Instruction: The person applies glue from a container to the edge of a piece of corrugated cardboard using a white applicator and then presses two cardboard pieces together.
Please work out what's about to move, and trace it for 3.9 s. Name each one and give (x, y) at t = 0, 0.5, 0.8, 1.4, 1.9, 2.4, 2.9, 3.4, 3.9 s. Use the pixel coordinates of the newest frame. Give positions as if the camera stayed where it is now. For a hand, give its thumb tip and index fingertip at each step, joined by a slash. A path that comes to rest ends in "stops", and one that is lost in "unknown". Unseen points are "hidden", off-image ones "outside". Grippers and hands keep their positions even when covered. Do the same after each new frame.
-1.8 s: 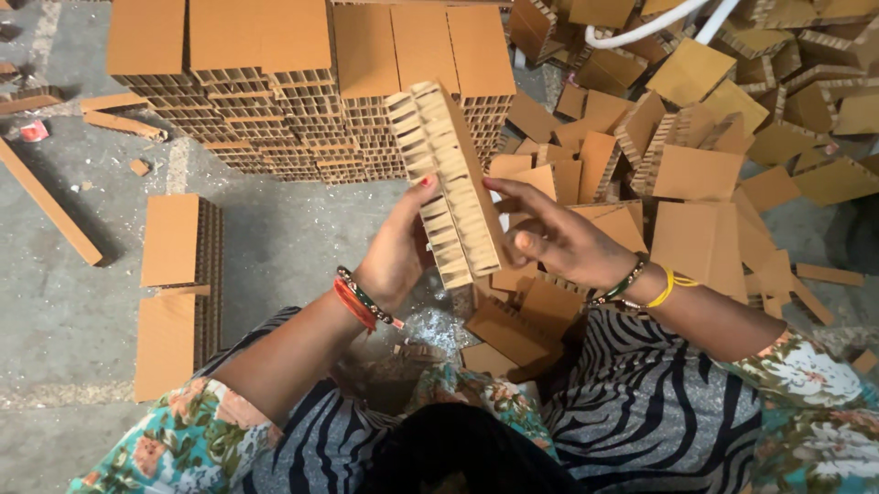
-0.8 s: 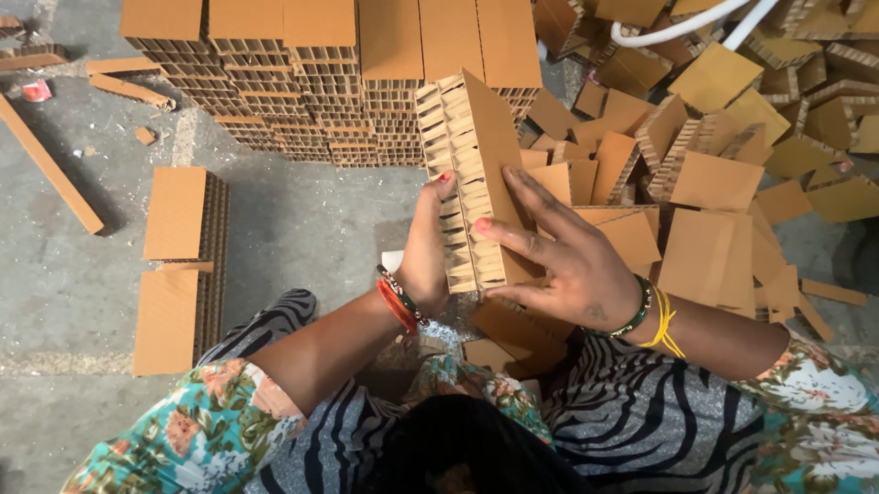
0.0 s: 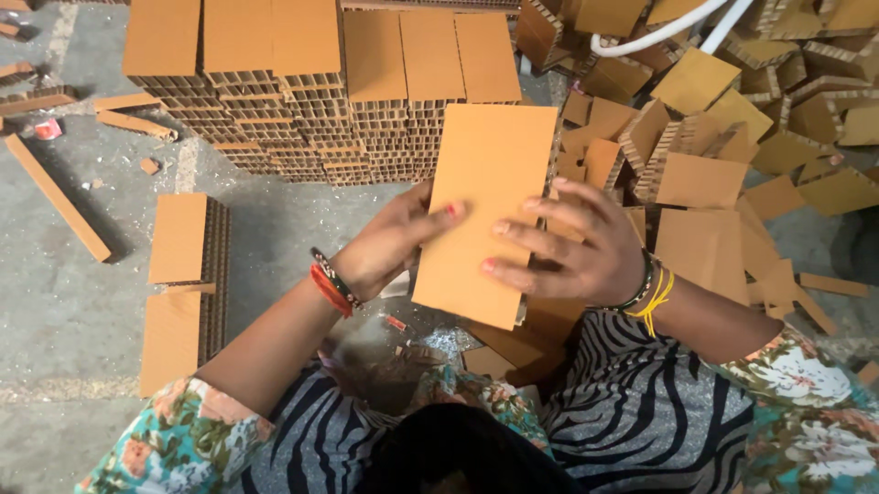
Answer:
double-layer honeycomb cardboard block: (485, 213) (484, 224) (487, 229) (438, 148) (373, 9) (341, 12) (368, 30) stops
honeycomb cardboard piece: (587, 238) (587, 238) (587, 238) (587, 238) (587, 238) (587, 238) (587, 238) (587, 238) (595, 189)
left hand: (448, 196)/(470, 195) (447, 200)/(474, 199) (458, 203)/(485, 197) (429, 186)/(385, 133) (464, 394)/(483, 349) (448, 375)/(476, 342) (440, 342)/(452, 301) (429, 310)/(454, 258) (455, 279)/(456, 212)
right hand: (511, 260)/(485, 266) (546, 307)/(557, 226) (508, 333)/(485, 294) (493, 209)/(484, 181) (417, 34)/(418, 46) (402, 32)/(406, 37) (467, 112)/(462, 102) (579, 275)/(548, 227) (566, 214)/(564, 183)

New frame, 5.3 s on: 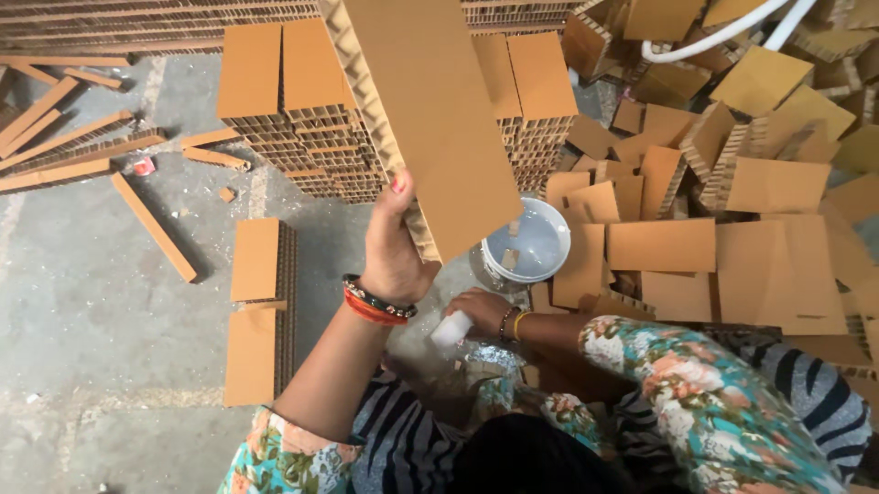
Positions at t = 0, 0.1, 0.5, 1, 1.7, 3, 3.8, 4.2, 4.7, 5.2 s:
honeycomb cardboard piece: (423, 117) (433, 122) (452, 151) (532, 152) (557, 165) (593, 250) (556, 227) (583, 268) (553, 204) (568, 235)
white foam applicator block: (452, 329) (454, 328) (547, 218) (549, 240) (558, 237) (782, 165) hidden (818, 231) (775, 272) (818, 204)
left hand: (393, 176)/(434, 170) (377, 175)/(445, 157) (361, 169)/(440, 141) (434, 150)/(481, 135) (463, 158)/(510, 157) (530, 212)/(565, 216) (487, 195)/(538, 214) (516, 217)/(544, 223) (458, 171)/(517, 182) (489, 210)/(532, 223)
right hand: (458, 339)/(447, 316) (459, 338)/(450, 313) (540, 251)/(537, 222) (547, 259)/(544, 233) (569, 252)/(572, 224) (617, 186)/(628, 159) (600, 333)/(589, 323) (652, 207)/(648, 181) (592, 224)/(600, 199) (644, 180)/(650, 157)

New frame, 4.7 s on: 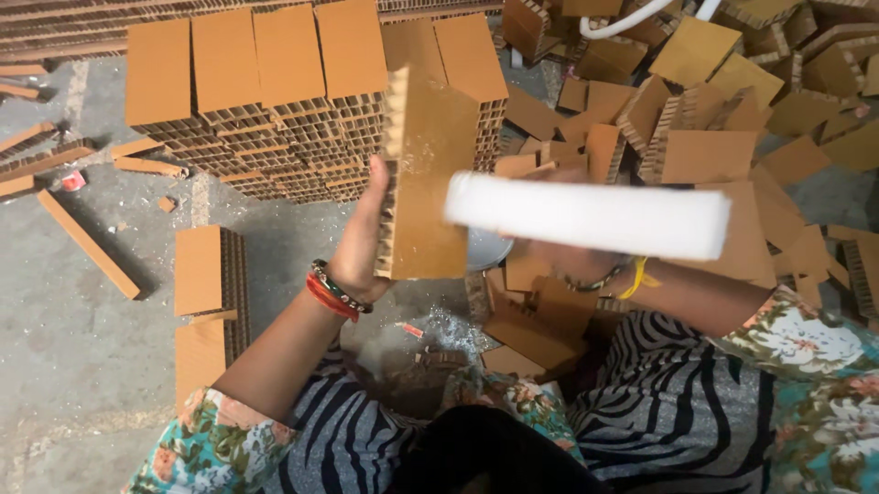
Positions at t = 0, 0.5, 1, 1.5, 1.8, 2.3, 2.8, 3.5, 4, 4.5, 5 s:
honeycomb cardboard piece: (426, 176) (446, 205) (460, 214) (422, 182) (382, 140) (394, 156) (401, 164) (438, 172) (424, 168) (438, 172) (442, 173)
honeycomb cardboard piece: (563, 305) (563, 305) (563, 305) (563, 305) (563, 305) (563, 305) (563, 305) (493, 125) (462, 156) (473, 169) (476, 171)
white foam applicator block: (588, 215) (648, 150) (633, 159) (559, 242) (517, 237) (560, 258) (436, 308) stops
left hand: (371, 157)/(439, 163) (409, 193)/(462, 202) (422, 185)/(477, 204) (371, 154)/(431, 166) (325, 132)/(394, 132) (341, 151)/(408, 146) (354, 158)/(417, 162) (389, 155)/(457, 155) (431, 182)/(407, 130) (466, 209)/(411, 131) (470, 205)/(418, 132)
right hand: (514, 197)/(518, 172) (560, 150)/(565, 127) (551, 150)/(558, 133) (538, 261)/(504, 237) (511, 238)/(499, 217) (559, 281)/(540, 263) (534, 294)/(522, 280) (533, 226)/(582, 189) (492, 261)/(490, 144) (497, 262)/(497, 150) (499, 265)/(496, 155)

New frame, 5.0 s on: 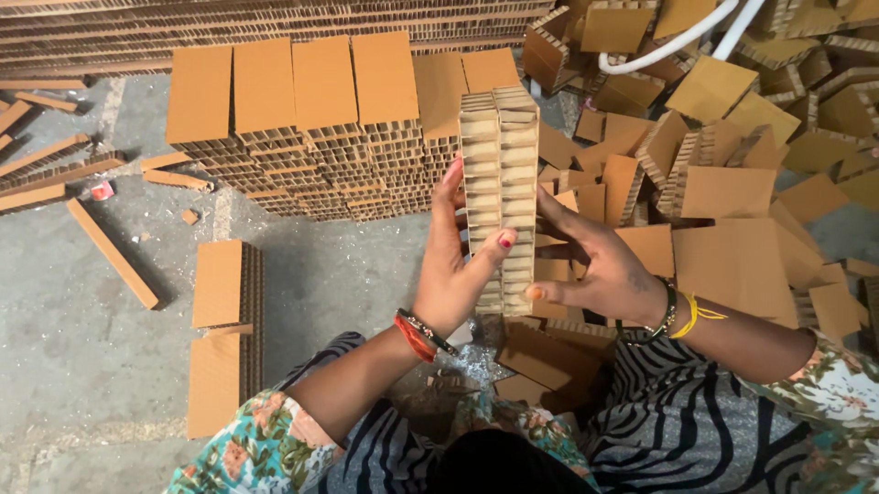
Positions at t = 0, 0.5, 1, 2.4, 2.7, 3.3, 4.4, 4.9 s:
honeycomb cardboard piece: (482, 203) (482, 209) (494, 200) (449, 98) stops
honeycomb cardboard piece: (519, 203) (518, 207) (526, 194) (447, 74) stops
honeycomb cardboard piece: (641, 248) (641, 248) (641, 248) (641, 248) (641, 248) (530, 178) (389, 156) (456, 154)
white foam applicator block: (461, 332) (461, 332) (461, 332) (461, 332) (461, 332) (461, 332) (499, 225) (513, 223)
left hand: (508, 235)/(458, 161) (510, 234)/(457, 165) (434, 193)/(445, 181) (497, 404)/(496, 374) (473, 382)/(471, 341) (478, 246)/(473, 200) (368, 198)/(392, 185) (426, 187)/(400, 145)
right hand: (533, 295)/(534, 186) (537, 295)/(530, 192) (564, 204)/(524, 204) (485, 104)/(491, 85) (583, 237)/(576, 208) (563, 180)/(554, 176) (521, 236)/(499, 202) (518, 239)/(506, 197)

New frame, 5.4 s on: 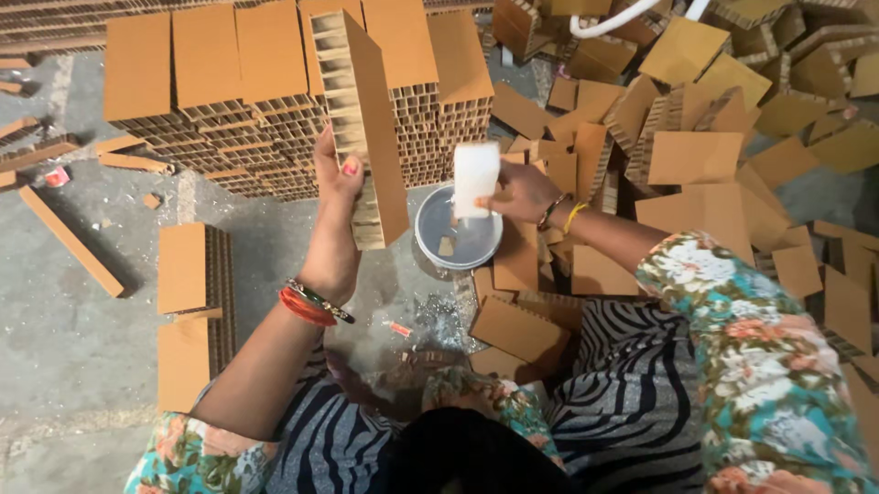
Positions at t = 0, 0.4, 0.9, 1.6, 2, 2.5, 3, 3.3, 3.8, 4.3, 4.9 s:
honeycomb cardboard piece: (360, 130) (367, 128) (356, 146) (435, 193) (429, 171) (420, 180) (425, 191) (438, 228) (428, 198) (395, 165) (416, 200)
white foam applicator block: (475, 178) (464, 204) (543, 74) (580, 111) (545, 244) (524, 294) (501, 319) (556, 204) (586, 146) (554, 186) (532, 187)
left hand: (353, 165)/(334, 127) (357, 163)/(346, 124) (330, 166)/(375, 156) (401, 191)/(453, 200) (391, 185)/(456, 195) (373, 173)/(432, 192) (385, 188)/(440, 200) (398, 194)/(452, 207) (381, 186)/(442, 202) (341, 163)/(406, 176) (377, 181)/(433, 198)
right hand: (481, 205)/(483, 174) (483, 222)/(483, 183) (531, 113)/(528, 108) (492, 141)/(500, 121) (472, 248)/(457, 231) (498, 289)/(473, 270) (470, 297)/(456, 282) (472, 207)/(477, 176) (510, 154)/(535, 123) (493, 227)/(505, 180) (467, 227)/(478, 181)

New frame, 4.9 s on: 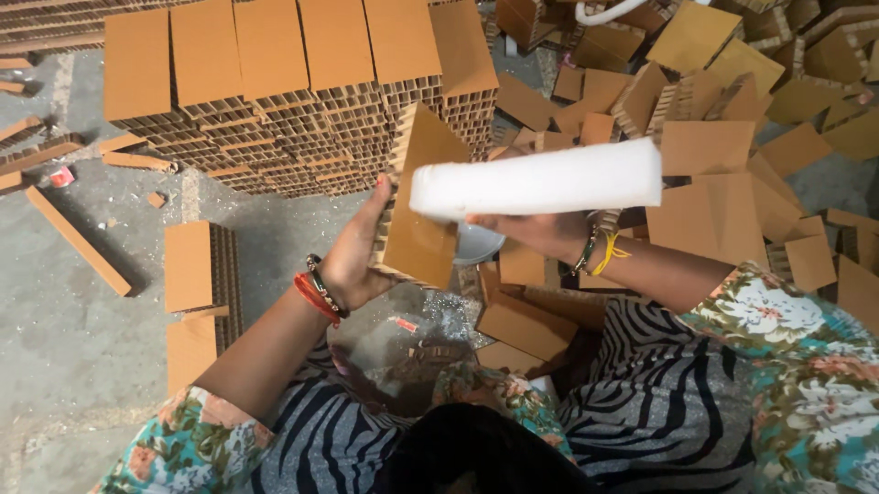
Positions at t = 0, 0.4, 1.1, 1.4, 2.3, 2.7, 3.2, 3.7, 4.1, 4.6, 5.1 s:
honeycomb cardboard piece: (419, 196) (364, 151) (379, 160) (390, 163) (386, 172) (362, 144) (356, 167) (415, 194) (440, 197) (446, 199) (447, 195)
honeycomb cardboard piece: (526, 327) (526, 327) (526, 327) (526, 327) (519, 360) (507, 348) (320, 155) (376, 195) (408, 188) (408, 199) (421, 197)
white foam applicator block: (536, 181) (503, 189) (519, 258) (435, 290) (426, 309) (426, 309) (426, 309) (426, 309) (426, 309) hidden hidden
left hand: (380, 177)/(436, 194) (327, 148)/(382, 161) (347, 160)/(391, 162) (359, 162)/(399, 163) (354, 166)/(396, 170) (321, 152)/(381, 156) (333, 159)/(397, 148) (440, 231)/(389, 147) (475, 262)/(405, 146) stops
right hand: (471, 223)/(482, 177) (485, 248)/(471, 207) (534, 283)/(515, 269) (490, 301)/(476, 276) (502, 345)/(470, 339) (547, 326)/(521, 313) (480, 235)/(469, 167) (480, 265)/(476, 150) (494, 279)/(495, 156) stops

